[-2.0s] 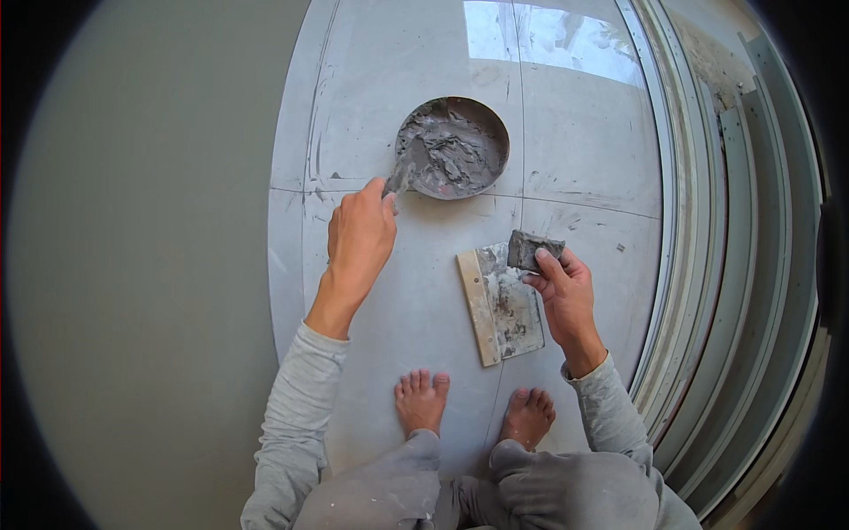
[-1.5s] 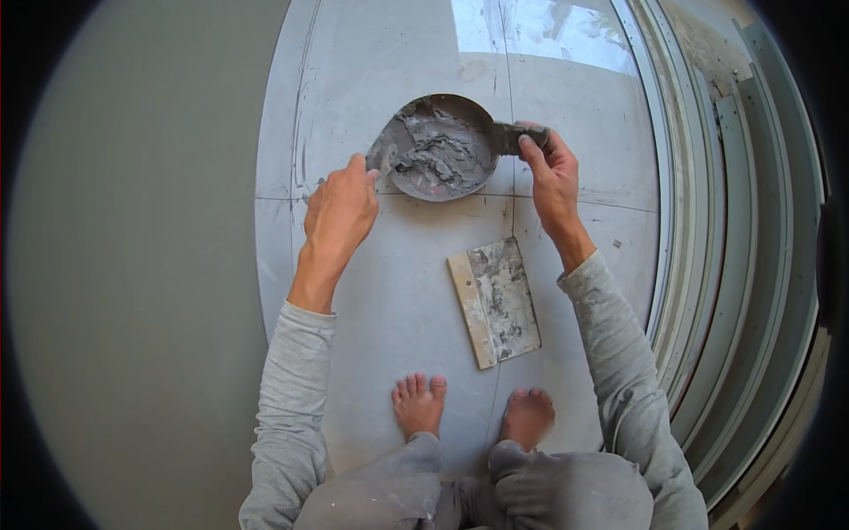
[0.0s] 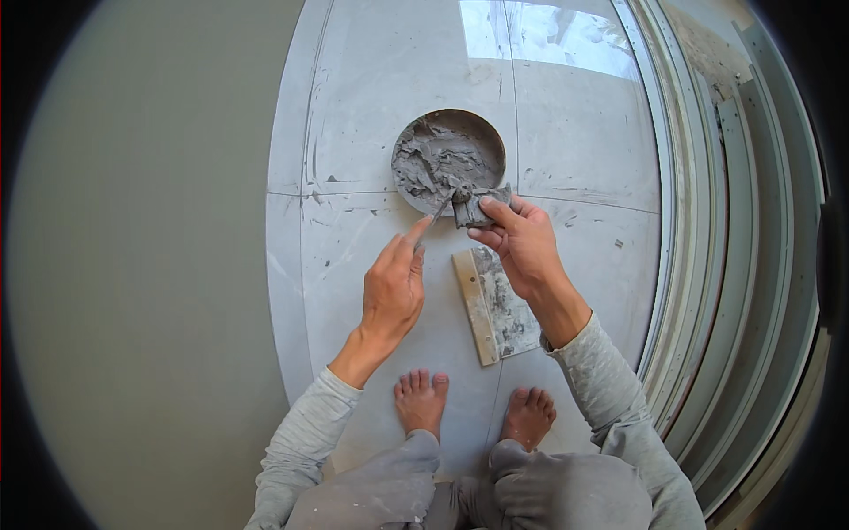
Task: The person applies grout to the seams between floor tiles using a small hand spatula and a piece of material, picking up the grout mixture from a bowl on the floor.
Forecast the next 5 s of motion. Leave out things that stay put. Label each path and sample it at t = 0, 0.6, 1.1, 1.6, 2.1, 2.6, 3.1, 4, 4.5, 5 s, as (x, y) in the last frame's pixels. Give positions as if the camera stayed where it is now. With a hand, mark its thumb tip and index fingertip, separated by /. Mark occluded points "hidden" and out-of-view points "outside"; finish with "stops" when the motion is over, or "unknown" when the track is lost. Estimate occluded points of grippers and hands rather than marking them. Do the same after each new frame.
metal putty knife with pale green handle: (432, 221) (320, 364) (255, 393) (250, 371) (245, 388) (238, 391) (248, 397) (244, 440) (251, 416) (259, 467)
small dark rubber grout spreader: (480, 207) (360, 280) (214, 257) (216, 279) (209, 279) (203, 266) (209, 305) (210, 367) (206, 292) (230, 427)
left hand: (420, 252)/(424, 219) (313, 388)/(311, 364) (255, 410)/(250, 393) (247, 388)/(246, 372) (243, 403)/(242, 389) (236, 405)/(236, 392) (244, 411)/(244, 397) (241, 448)/(244, 441) (247, 423)/(250, 417) (254, 471)/(257, 472)
right hand: (486, 197)/(478, 198) (350, 278)/(350, 261) (219, 261)/(214, 250) (222, 276)/(214, 273) (216, 283)/(212, 283) (207, 270)/(203, 265) (215, 305)/(211, 303) (217, 369)/(212, 367) (214, 296)/(209, 293) (235, 423)/(231, 421)

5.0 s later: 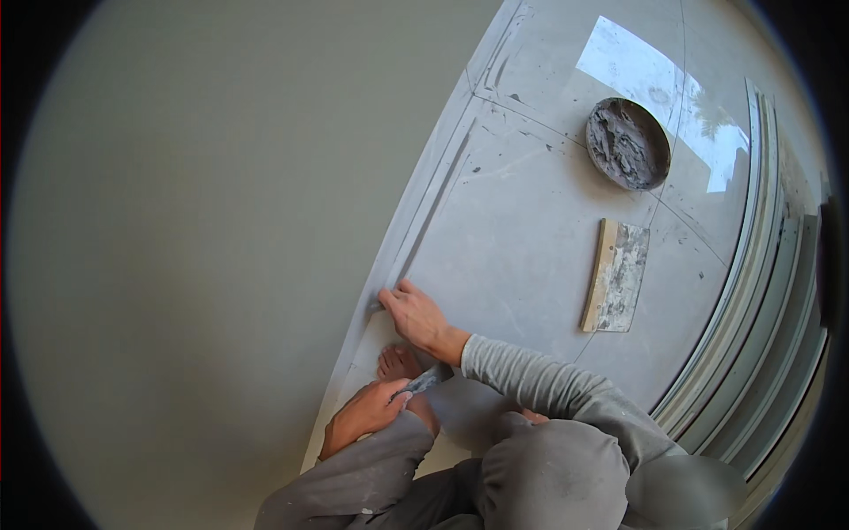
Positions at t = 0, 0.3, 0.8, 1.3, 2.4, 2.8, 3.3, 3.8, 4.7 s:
metal putty knife with pale green handle: (419, 384) (392, 405) (391, 382) (394, 393) (350, 415) (332, 460) (344, 475) (337, 477) (326, 482)
small dark rubber grout spreader: (379, 305) (373, 260) (405, 232) (366, 309) (353, 269) (332, 360) (329, 381) (338, 410) (310, 432)
left hand: (407, 393)/(406, 393) (382, 412)/(381, 413) (379, 393)/(382, 393) (380, 403)/(385, 402) (340, 426)/(341, 430) (321, 466)/(320, 469) (334, 479)/(334, 479) (330, 485)/(331, 486) (322, 489)/(323, 491)
right hand: (396, 299)/(390, 293) (387, 266)/(381, 256) (411, 245)/(404, 230) (382, 299)/(377, 291) (363, 277)/(358, 267) (333, 367)/(329, 362) (340, 385)/(333, 379) (342, 418)/(339, 417) (322, 437)/(317, 435)

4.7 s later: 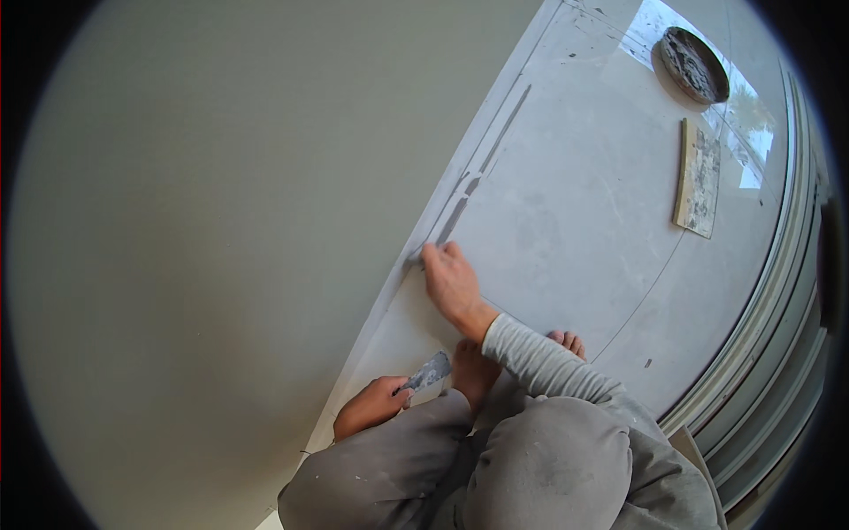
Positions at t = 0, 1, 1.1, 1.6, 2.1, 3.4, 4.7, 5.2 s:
metal putty knife with pale green handle: (421, 378) (471, 372) (480, 381) (477, 352) (516, 349) (494, 361) (425, 380) (626, 333)
small dark rubber grout spreader: (418, 257) (462, 256) (458, 288) (567, 56) (511, 220) (497, 208) (451, 232) (711, 284)
left hand: (412, 392)/(410, 399) (456, 386)/(448, 396) (469, 395)/(460, 404) (466, 366)/(462, 376) (505, 363)/(497, 376) (480, 376)/(472, 385) (415, 396)/(411, 399) (632, 360)/(619, 346)
right hand: (436, 267)/(432, 259) (472, 262)/(469, 252) (477, 286)/(475, 275) (575, 67)/(577, 58) (530, 217)/(532, 200) (512, 223)/(513, 212) (462, 247)/(459, 233) (708, 292)/(713, 281)

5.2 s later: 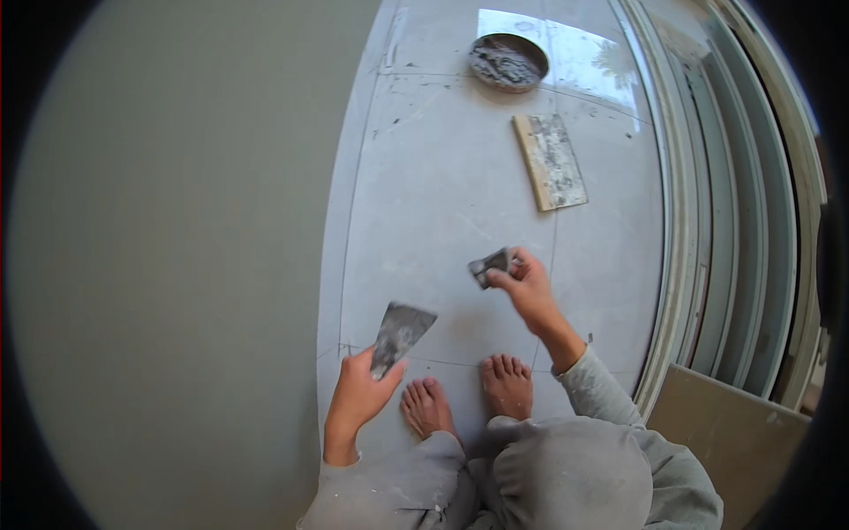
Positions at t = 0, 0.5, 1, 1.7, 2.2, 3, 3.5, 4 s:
metal putty knife with pale green handle: (394, 344) (596, 114) (522, 127) (459, 197) (449, 193) (474, 201) (466, 209) (485, 217)
small dark rubber grout spreader: (492, 266) (667, 166) (608, 133) (579, 162) (573, 141) (576, 179) (577, 224) (586, 202)
wide scraper with wooden grip: (550, 162) (568, 161) (484, 188) (462, 205) stops
left hand: (406, 363)/(398, 356) (607, 136)/(581, 113) (537, 142)/(515, 123) (474, 205)/(458, 195) (464, 203)/(449, 193) (487, 214)/(474, 203) (481, 220)/(468, 210) (498, 230)/(485, 219)
right hand: (491, 275)/(495, 263) (666, 166)/(664, 160) (614, 137)/(608, 129) (588, 163)/(579, 163) (583, 138)/(572, 138) (588, 188)/(577, 178) (583, 223)/(573, 215) (594, 213)/(585, 201)

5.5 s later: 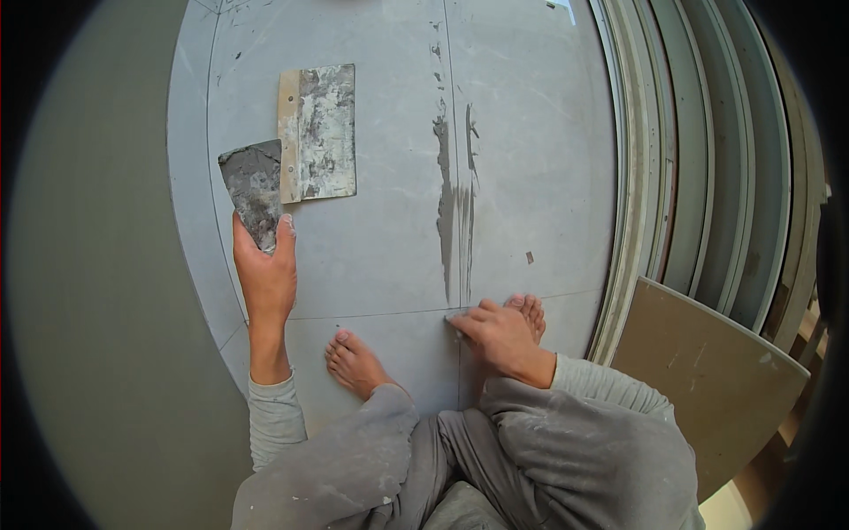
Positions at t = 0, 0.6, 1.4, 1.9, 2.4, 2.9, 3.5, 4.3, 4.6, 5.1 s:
metal putty knife with pale green handle: hidden (255, 191) (230, 203) (239, 193) (254, 187) (265, 164) (281, 202) (236, 247) (217, 288) (182, 422)
small dark rubber grout spreader: (458, 326) (457, 227) (416, 274) (405, 17) (439, 165) (415, 101) (452, 171) (419, 272) (410, 275) (289, 407)
right hand: (472, 321)/(455, 306) (475, 241)/(462, 230) (438, 275)/(423, 261) (424, 24)/(412, 22) (459, 171)/(433, 158) (433, 105)/(422, 100) (473, 185)/(456, 170) (441, 279)/(425, 271) (429, 292)/(405, 279) (305, 410)/(284, 404)

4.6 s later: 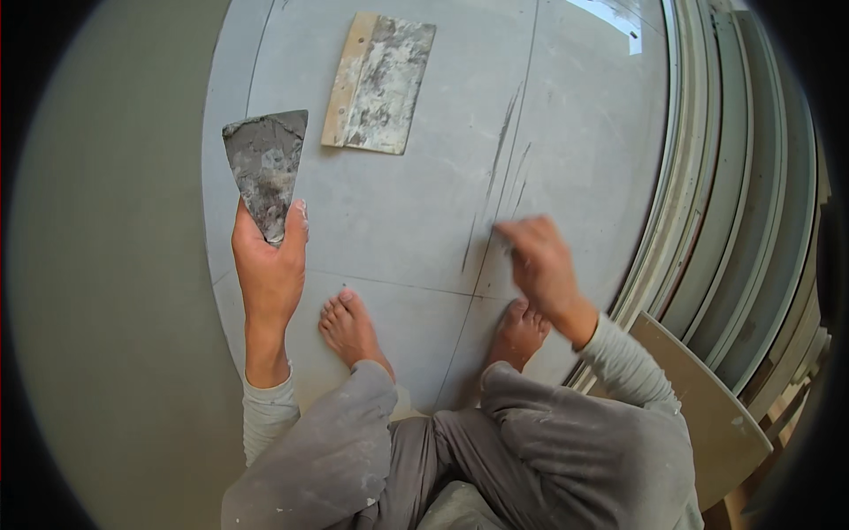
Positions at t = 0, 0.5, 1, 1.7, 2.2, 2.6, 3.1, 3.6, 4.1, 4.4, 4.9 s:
metal putty knife with pale green handle: (268, 183) (161, 352) (217, 365) (236, 396) (224, 399) (228, 400) (232, 404) (235, 398) (241, 397) (237, 390) (233, 396)
small dark rubber grout spreader: (503, 238) (304, 361) (307, 347) (270, 363) (245, 363) (342, 403) (303, 385) (337, 386) (301, 382) (301, 369) (334, 392)
left hand: (301, 209)/(291, 194) (180, 364)/(171, 347) (223, 376)/(227, 368) (251, 407)/(245, 393) (237, 409)/(228, 391) (243, 412)/(233, 394) (246, 414)/(240, 402) (251, 411)/(244, 396) (259, 410)/(251, 396) (258, 402)/(249, 388) (250, 409)/(241, 395)
right hand: (517, 263)/(499, 241) (325, 369)/(299, 356) (322, 352)/(293, 340) (293, 384)/(286, 376) (265, 372)/(258, 366) (352, 413)/(345, 406) (317, 396)/(316, 390) (358, 404)/(340, 393) (310, 386)/(300, 380) (317, 379)/(319, 374) (351, 400)/(339, 390)

